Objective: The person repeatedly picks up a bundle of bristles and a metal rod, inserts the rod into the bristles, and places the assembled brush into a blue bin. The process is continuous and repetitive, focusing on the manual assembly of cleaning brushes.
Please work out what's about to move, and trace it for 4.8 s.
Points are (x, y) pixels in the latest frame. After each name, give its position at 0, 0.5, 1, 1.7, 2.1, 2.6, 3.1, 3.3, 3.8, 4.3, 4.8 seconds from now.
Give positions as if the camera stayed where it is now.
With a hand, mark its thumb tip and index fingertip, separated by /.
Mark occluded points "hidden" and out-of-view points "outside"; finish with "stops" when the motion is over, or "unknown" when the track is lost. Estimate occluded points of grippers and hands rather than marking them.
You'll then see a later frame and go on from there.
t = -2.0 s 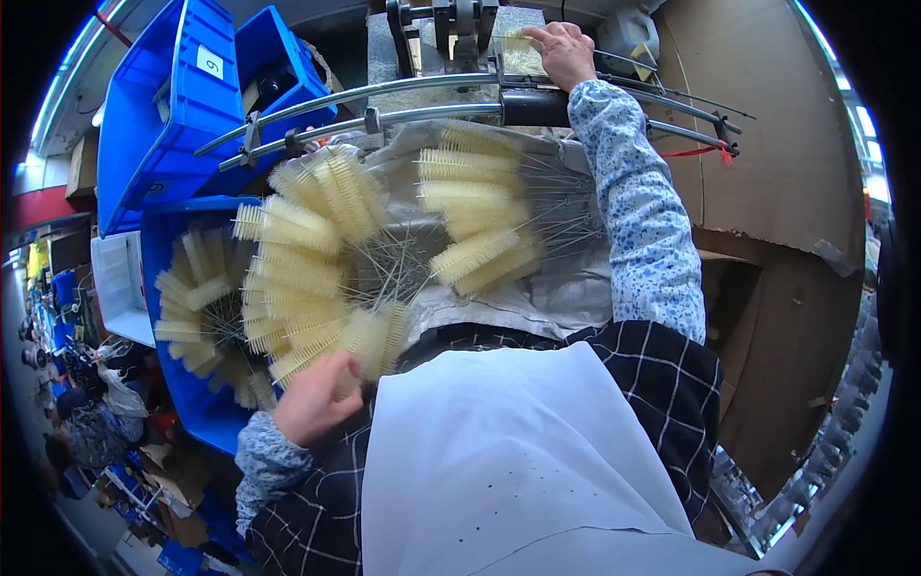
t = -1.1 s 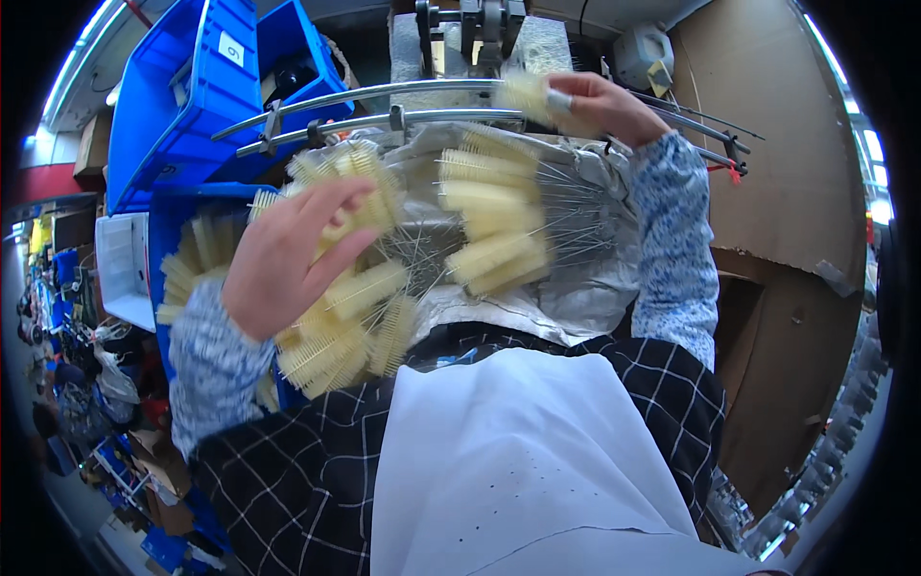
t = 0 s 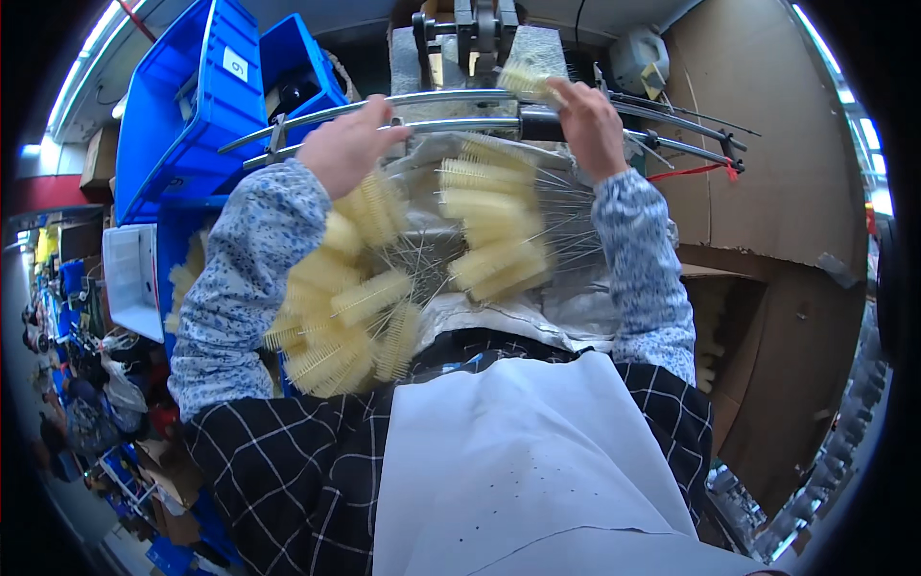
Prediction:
yellow bottle brush: (527, 84) (535, 62) (529, 64) (545, 59) (512, 58) (446, 58) (524, 57) (529, 58) (561, 66) (515, 212) (515, 212)
yellow bottle brush: hidden hidden hidden (321, 231) (311, 240) (312, 234) (270, 236) (262, 224) (344, 191) (501, 184) (535, 69)
sliding carriage with black grip: (544, 124) (544, 124) (544, 124) (557, 125) (514, 127) (446, 129) (532, 127) (536, 129) (559, 126) stops
left hand: (396, 132)/(380, 121) (379, 140)/(363, 138) (372, 142)/(362, 137) (322, 230)/(326, 189) (293, 240)/(299, 217) (290, 241)/(301, 208) (227, 246)/(233, 211) (213, 236)/(215, 198) (297, 201)/(299, 162) (480, 204)/(484, 172) (371, 330)/(394, 288)
right hand: (559, 106)/(548, 80) (564, 77)/(552, 63) (556, 70)/(542, 58) (589, 81)/(596, 63) (557, 80)/(558, 61) (500, 72)/(499, 65) (573, 82)/(571, 60) (578, 82)/(576, 62) (633, 81)/(623, 73) (547, 198)/(519, 175) (558, 74)/(548, 63)

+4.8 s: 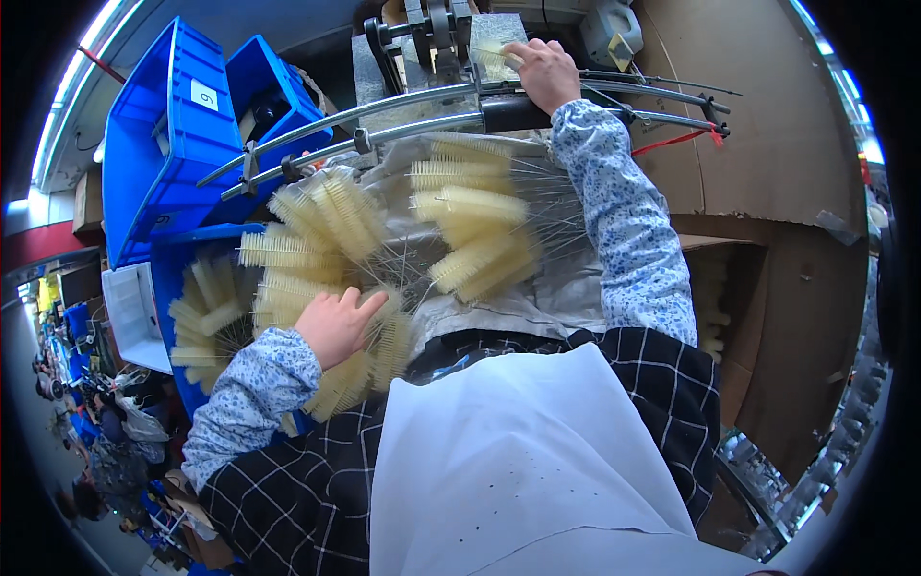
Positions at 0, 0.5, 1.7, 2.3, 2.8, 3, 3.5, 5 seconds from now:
yellow bottle brush: (495, 58) (495, 56) (490, 48) (417, 58) (524, 47) (534, 46) hidden (459, 180)
yellow bottle brush: (367, 305) (335, 299) (271, 269) (280, 253) (264, 247) (268, 277) (404, 198) (493, 52)
sliding carriage with black grip: (515, 112) (515, 112) (499, 118) (418, 131) (522, 118) stops
left hand: (361, 339)/(378, 297) (316, 332)/(329, 298) (249, 298)/(246, 263) (252, 276)/(252, 241) (202, 301)/(184, 272) (237, 290)/(225, 254) (417, 204)/(415, 167) (331, 344)/(343, 311)
right hand: (518, 60)/(507, 50) (519, 59)/(505, 48) (539, 62)/(537, 44) (471, 67)/(469, 58) (576, 52)/(575, 46) (590, 51)/(586, 46) (464, 205)/(440, 177) (518, 52)/(503, 43)

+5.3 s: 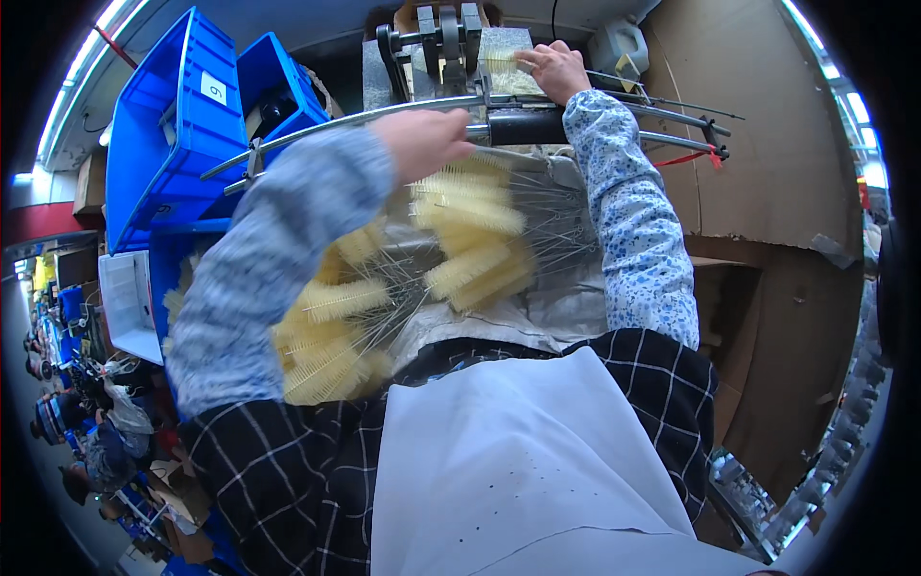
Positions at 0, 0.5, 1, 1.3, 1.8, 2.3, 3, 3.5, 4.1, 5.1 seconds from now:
yellow bottle brush: (501, 60) (495, 61) (497, 60) (499, 60) (499, 59) (522, 60) (479, 59) (420, 62) (512, 58) (538, 99)
yellow bottle brush: (345, 300) (345, 300) (345, 300) (345, 300) (345, 300) (345, 300) (345, 300) (350, 295) (295, 301) (316, 257)
sliding carriage with black grip: (527, 127) (529, 126) (528, 128) (528, 127) (529, 127) (541, 128) (487, 126) (419, 133) (529, 121) (524, 115)
left hand: (470, 148)/(450, 138) (505, 131)/(480, 127) (507, 130)/(485, 125) (512, 132)/(486, 125) (511, 132)/(485, 123) (514, 135)/(486, 124) (294, 316)/(284, 279) (323, 315)/(335, 275) (297, 314)/(308, 282) (306, 246)/(307, 205)
right hand: (531, 65)/(516, 55) (506, 63)/(501, 59) (527, 64)/(510, 55) (533, 64)/(514, 54) (533, 61)/(514, 54) (565, 78)/(576, 56) (526, 73)/(527, 60) (474, 71)/(471, 67) (562, 73)/(555, 58) (621, 102)/(609, 98)

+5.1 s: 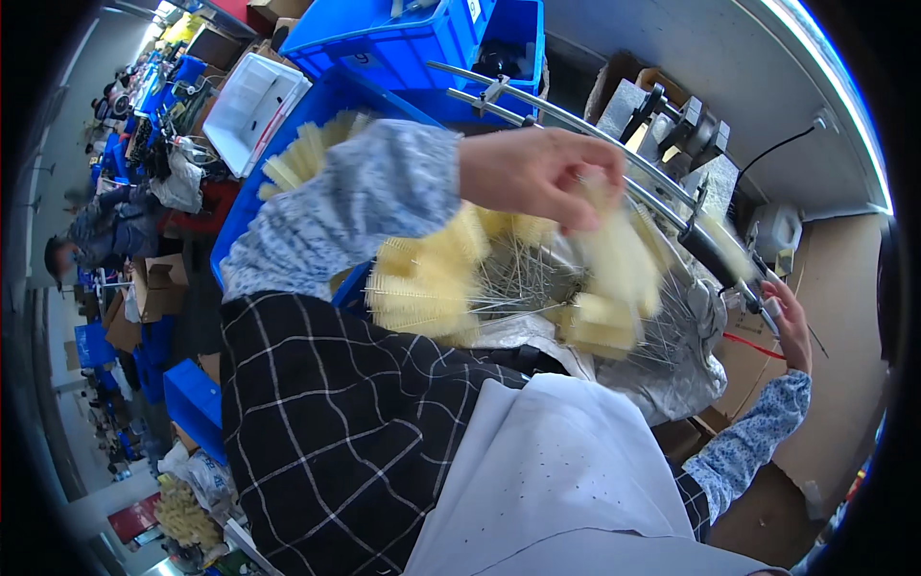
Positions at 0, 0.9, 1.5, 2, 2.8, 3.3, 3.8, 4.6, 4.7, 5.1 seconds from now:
yellow bottle brush: (724, 248) (645, 255) stops
yellow bottle brush: (616, 252) (721, 189) (719, 184) (732, 197) stops
yellow bottle brush: hidden (465, 236) (490, 210) (473, 211) (523, 238) stops
left hand: (589, 230)/(608, 204) (444, 232)/(458, 210) (449, 175)/(456, 163) (438, 194)/(444, 177) outside outside (687, 270)/(708, 244) (690, 235)/(708, 228) (689, 235)/(707, 228) (683, 240)/(710, 226)
right hand: (774, 297)/(767, 287) (731, 208)/(728, 192) (730, 198)/(723, 177) (749, 233)/(763, 222) (758, 230)/(759, 220) (755, 231)/(754, 220) (753, 224)/(753, 215) (752, 222)/(754, 207) (752, 222)/(764, 206) (747, 235)/(761, 222)

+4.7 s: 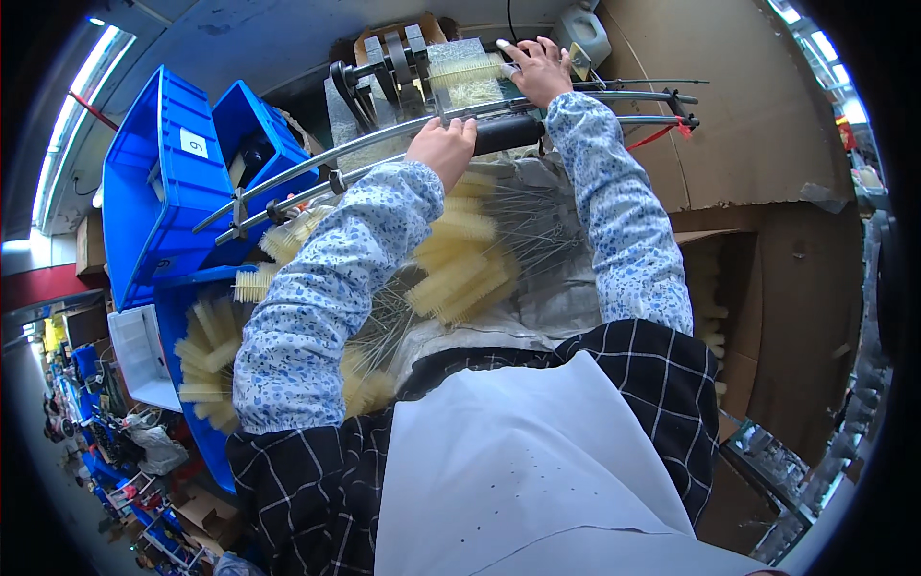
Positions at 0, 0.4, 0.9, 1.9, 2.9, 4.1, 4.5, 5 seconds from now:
yellow bottle brush: (465, 71) (468, 69) (440, 75) (451, 76) (484, 311) stops
yellow bottle brush: (274, 329) (274, 329) (274, 329) (266, 303) (439, 205) (467, 71) (483, 70) (414, 87)
yellow bottle brush: (262, 277) (262, 277) (262, 277) (262, 277) hidden (255, 292) (236, 308) (224, 305)
sliding carriage with black grip: (501, 134) (502, 132) (461, 141) (466, 139) (501, 131) (501, 131) (504, 130) (427, 149)
left hand: (456, 145)/(466, 121) (457, 152)/(467, 117) (267, 277)/(267, 231) (209, 325)/(209, 301) (415, 219)/(420, 173) (228, 311)/(224, 272) (195, 333)/(183, 283) (189, 333)/(179, 282)
right hand: (508, 69)/(505, 46) (515, 82)/(517, 60) (490, 87)/(486, 69) (498, 87)/(491, 74) (473, 211)/(445, 192) (489, 74)/(478, 59) (528, 79)/(528, 59) (465, 90)/(463, 81)

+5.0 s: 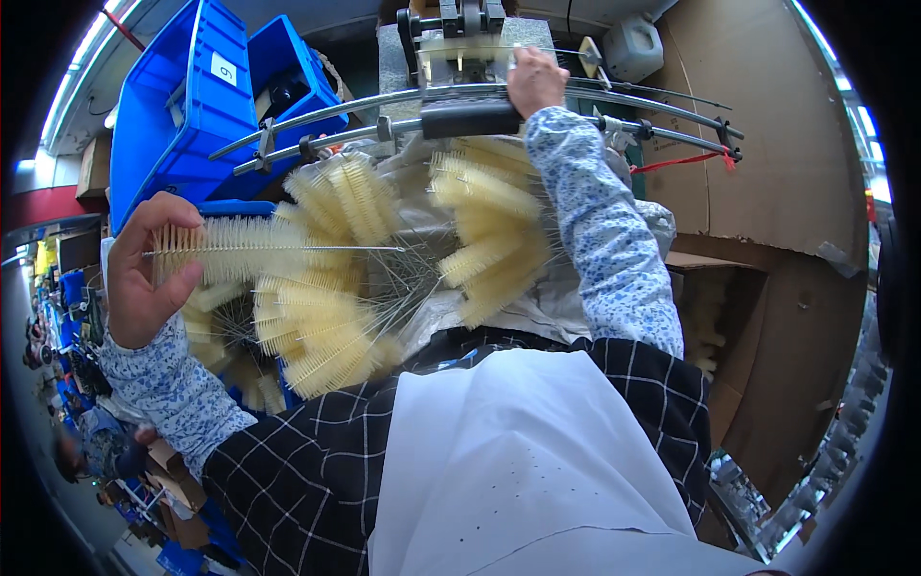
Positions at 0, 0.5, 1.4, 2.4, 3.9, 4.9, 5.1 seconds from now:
yellow bottle brush: (465, 52) (455, 50) (547, 125) (493, 249) stops
yellow bottle brush: (235, 249) (254, 241) (356, 169) (530, 55) (437, 50) (567, 60) (491, 191)
yellow bottle brush: (317, 204) (317, 204) (317, 204) (348, 228) (226, 200) (330, 120) (476, 112)
sliding carriage with black grip: (471, 118) (459, 120) hidden (548, 117) (434, 122) (560, 118) (560, 118)
left hand: (192, 275)/(188, 219) (220, 260)/(216, 213) (306, 170)/(309, 119) (327, 216)/(326, 198) (176, 182)/(170, 163) (286, 81)/(300, 57) (412, 71)/(416, 51)
right hand: (518, 67)/(517, 57) (510, 70)/(510, 54) (622, 125)/(605, 114) (551, 65)/(541, 53) (494, 65)/(493, 55) (640, 79)/(629, 70) (615, 125)/(593, 117)

